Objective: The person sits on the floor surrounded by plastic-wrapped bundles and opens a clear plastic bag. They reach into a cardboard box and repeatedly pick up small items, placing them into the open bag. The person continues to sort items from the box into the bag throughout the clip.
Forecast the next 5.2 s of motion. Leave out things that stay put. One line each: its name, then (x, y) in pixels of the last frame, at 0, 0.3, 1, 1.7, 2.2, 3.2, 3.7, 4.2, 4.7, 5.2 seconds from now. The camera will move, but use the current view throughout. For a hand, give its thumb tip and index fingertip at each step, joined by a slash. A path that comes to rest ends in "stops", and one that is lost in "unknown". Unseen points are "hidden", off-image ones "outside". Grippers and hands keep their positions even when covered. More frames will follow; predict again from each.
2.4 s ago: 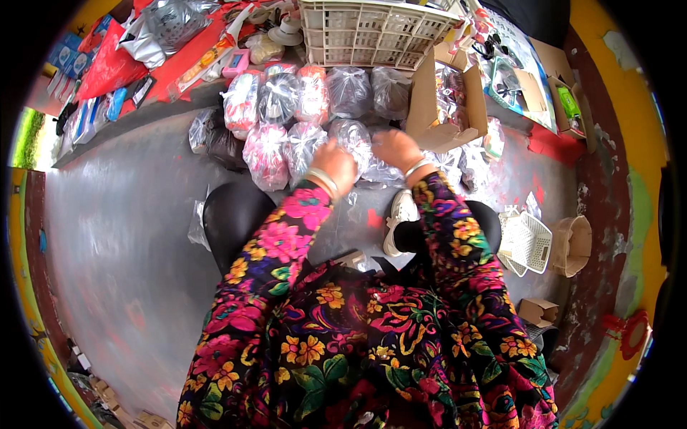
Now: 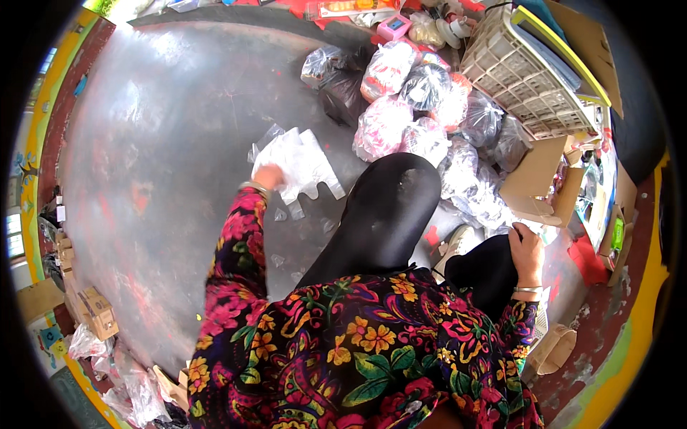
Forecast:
clear plastic bag: (295, 161) (282, 168) (261, 179) (316, 217) (434, 286) (470, 290) (483, 293) (470, 283) (455, 261) (448, 259)
clear plastic bag: (295, 163) (279, 171) (259, 181) (311, 221) (429, 288) (468, 291) (481, 293) (468, 283) (453, 261) (445, 259)
left hand: (265, 162)/(265, 166) (258, 169)/(258, 172) (241, 165)/(240, 172) (226, 204)/(248, 209) (388, 301)/(368, 291) (456, 287)/(456, 280) (472, 294)/(466, 292) (456, 287)/(452, 285) (463, 252)/(461, 251) (456, 243)/(454, 241)
right hand: (514, 231)/(517, 227) (514, 228)/(517, 224) (519, 233)/(520, 230) (476, 248)/(481, 212) (473, 242)/(456, 234) (493, 287)/(497, 280) (499, 289)/(506, 286) (545, 291)/(543, 285) (443, 340)/(451, 338) (521, 277)/(521, 279)

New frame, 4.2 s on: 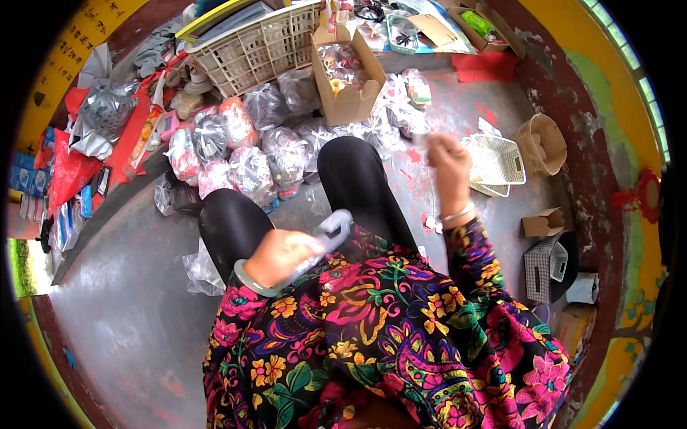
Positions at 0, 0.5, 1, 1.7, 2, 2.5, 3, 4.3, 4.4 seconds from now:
clear plastic bag: (331, 233) (283, 237) (270, 244) (273, 223) (266, 226) (232, 254) (251, 250) (265, 240) (269, 238)
clear plastic bag: (328, 235) (281, 239) (268, 247) (268, 227) (258, 232) (221, 262) (237, 257) stops
left hand: (316, 250)/(319, 250) (277, 226)/(281, 226) (258, 230)/(262, 228) (250, 234)/(243, 228) (219, 244)/(205, 238) (195, 259)/(187, 244) (198, 250)/(200, 237) (237, 242)/(237, 227) (230, 241)/(232, 223)
right hand: (430, 146)/(423, 145) (448, 266)/(457, 256) (428, 157)/(433, 157) (298, 202)/(288, 197) (297, 189)/(290, 186) (287, 238)/(257, 209) (268, 225)/(265, 220) (271, 208)/(272, 208) (275, 199)/(275, 203)

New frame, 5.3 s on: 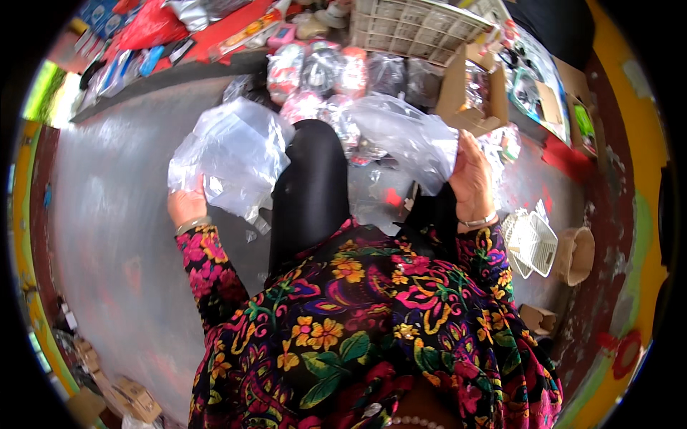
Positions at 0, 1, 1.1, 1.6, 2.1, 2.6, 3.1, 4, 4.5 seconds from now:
clear plastic bag: (406, 137) (403, 176) (391, 175) (396, 197) (395, 169) (388, 164) (397, 158) (390, 149) (404, 157)
clear plastic bag: (231, 153) (252, 177) (234, 175) stops
left hand: (182, 181)/(180, 169) (233, 158)/(228, 154) (265, 133)/(264, 123) (390, 169)/(389, 166) (372, 154)/(372, 156) (353, 143)/(354, 137) (328, 146)/(326, 134) (316, 138)/(322, 129) (336, 151)/(339, 153)
right hand: (465, 136)/(459, 134) (431, 153)/(429, 157) (415, 160)/(417, 161) (413, 170)/(414, 164) (432, 151)/(465, 122) (448, 164)/(446, 139) (468, 158)/(467, 140) (466, 153)/(458, 144) (484, 159)/(483, 134)

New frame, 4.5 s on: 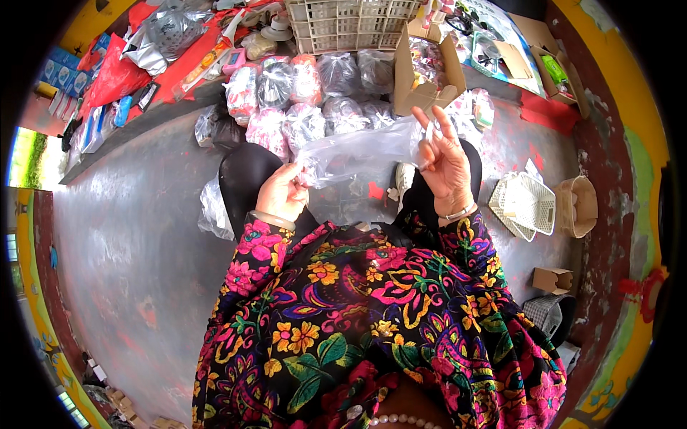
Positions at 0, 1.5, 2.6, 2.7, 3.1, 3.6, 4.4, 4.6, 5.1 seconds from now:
clear plastic bag: (360, 152) (347, 177) (348, 158) (346, 144) (355, 96) (353, 93) (374, 104) (380, 99) (374, 98)
left hand: (296, 162)/(299, 163) (277, 168)/(283, 132) (313, 154)/(316, 148) (308, 136)/(309, 128) (314, 91)/(323, 75) (336, 84)/(335, 71) (345, 82)/(344, 70) (349, 76)/(352, 64) (335, 76)/(339, 67)
right hand: (440, 135)/(435, 109) (403, 156)/(396, 160) (400, 153)/(392, 150) (399, 134)/(390, 128) (398, 86)/(389, 72) (384, 75)/(375, 65) (416, 71)/(409, 69) (433, 78)/(426, 77) (433, 84)/(430, 84)

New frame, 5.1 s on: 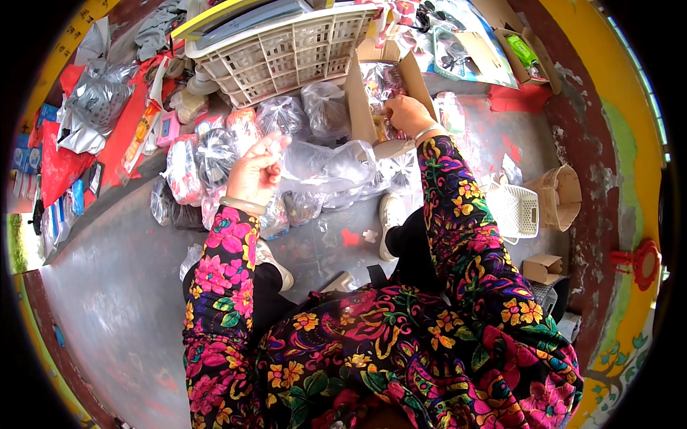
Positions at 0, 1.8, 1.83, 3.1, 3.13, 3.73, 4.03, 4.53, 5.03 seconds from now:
clear plastic bag: (325, 168) (307, 170) (307, 170) (325, 160) (326, 159) (314, 176) (321, 176) (325, 172) (323, 171)
small clear packet with dark item: (389, 113) (290, 185) (292, 184) hidden hidden hidden hidden hidden hidden
small clear packet with red item: hidden hidden hidden (409, 124) (410, 125) (321, 166) (318, 182) stops
left hand: (274, 154)/(277, 134) (263, 187)/(267, 162) (263, 187)/(267, 162) (279, 169)/(279, 150) (279, 170)/(279, 150) (285, 187)/(280, 154) stops
right hand: (393, 115)/(389, 113) (331, 161)/(320, 142) (332, 161)/(320, 140) (412, 113)/(411, 110) (413, 112)/(412, 109) (329, 153)/(332, 147) (341, 147)/(343, 147) (385, 117)/(387, 116) (387, 124)/(388, 120)

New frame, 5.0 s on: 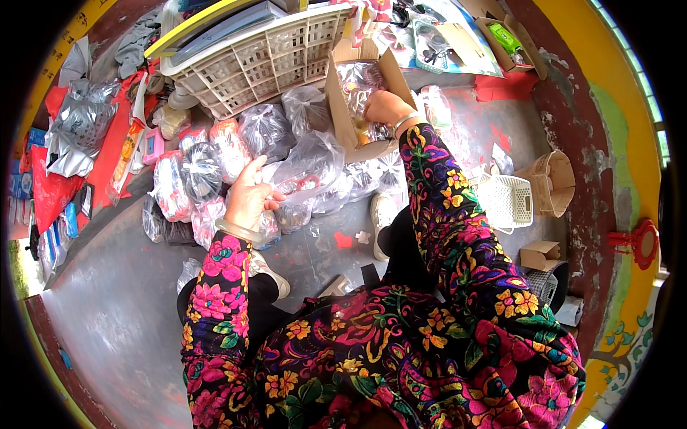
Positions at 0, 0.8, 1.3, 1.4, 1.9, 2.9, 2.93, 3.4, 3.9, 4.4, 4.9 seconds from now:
clear plastic bag: (308, 169) (305, 172) (299, 184) (299, 184) (300, 172) (305, 172) (305, 172) (305, 172) (302, 187) (312, 187) (298, 177)
small clear packet with brownish item: (362, 103) (359, 66) hidden hidden hidden hidden hidden hidden hidden hidden hidden
small clear packet with yellow item: (364, 135) (364, 135) (364, 135) (364, 135) (364, 135) (368, 127) (368, 128) (372, 86) (293, 173) (333, 181) (315, 171)
right hand: (369, 118)/(370, 115) (369, 72)/(366, 72) (308, 162)/(304, 161) (310, 163)/(310, 162) (338, 103)/(334, 103) (378, 125)/(372, 118) (379, 126)/(373, 119) (377, 96)/(374, 87) (298, 170)/(296, 166) (343, 177)/(345, 174) (331, 169)/(332, 165)

